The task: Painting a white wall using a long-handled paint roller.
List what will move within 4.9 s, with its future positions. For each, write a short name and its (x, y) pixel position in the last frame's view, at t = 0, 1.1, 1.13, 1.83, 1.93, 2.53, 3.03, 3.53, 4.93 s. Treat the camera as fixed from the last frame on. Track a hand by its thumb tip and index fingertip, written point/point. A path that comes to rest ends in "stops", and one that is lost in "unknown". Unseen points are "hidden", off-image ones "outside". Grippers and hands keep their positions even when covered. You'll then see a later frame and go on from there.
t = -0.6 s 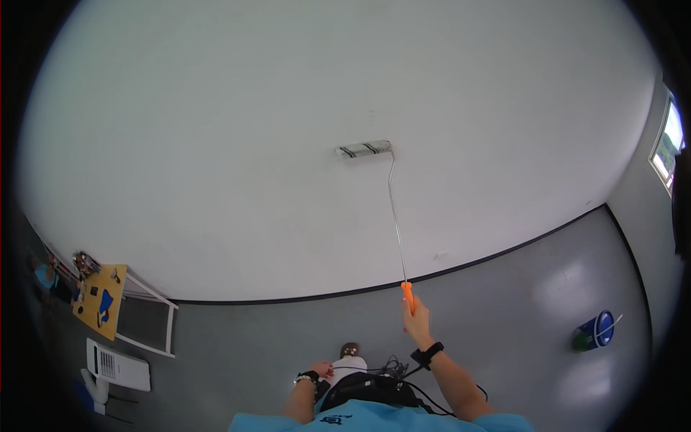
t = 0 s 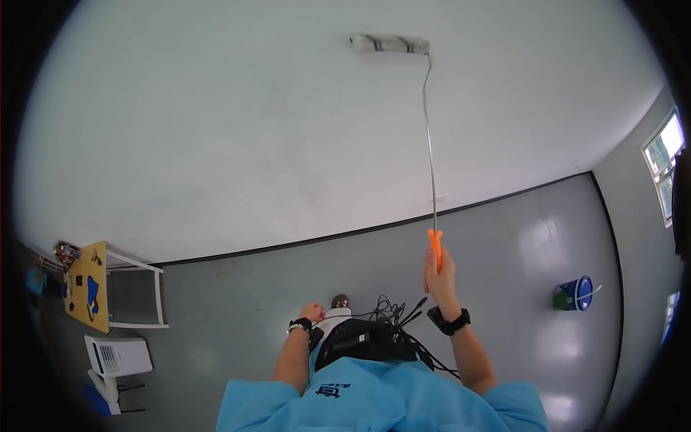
long paint roller with orange handle: (429, 138) (379, 227) (377, 227) (363, 240) (368, 240) (393, 236) (421, 222) (389, 233) (444, 178)
left hand: (319, 303)/(324, 306) (339, 333)/(344, 336) (342, 336)/(346, 338) (376, 360)/(375, 360) (374, 362)/(373, 361) (351, 347)/(353, 348) (341, 335)/(345, 336) (338, 346)/(342, 349) (321, 211)/(326, 209)
right hand: (429, 246)/(425, 255) (401, 249)/(404, 265) (396, 246)/(400, 261) (368, 244)/(370, 256) (373, 243)/(373, 255) (409, 259)/(408, 272) (451, 276)/(445, 291) (397, 248)/(397, 265) (450, 265)/(442, 269)

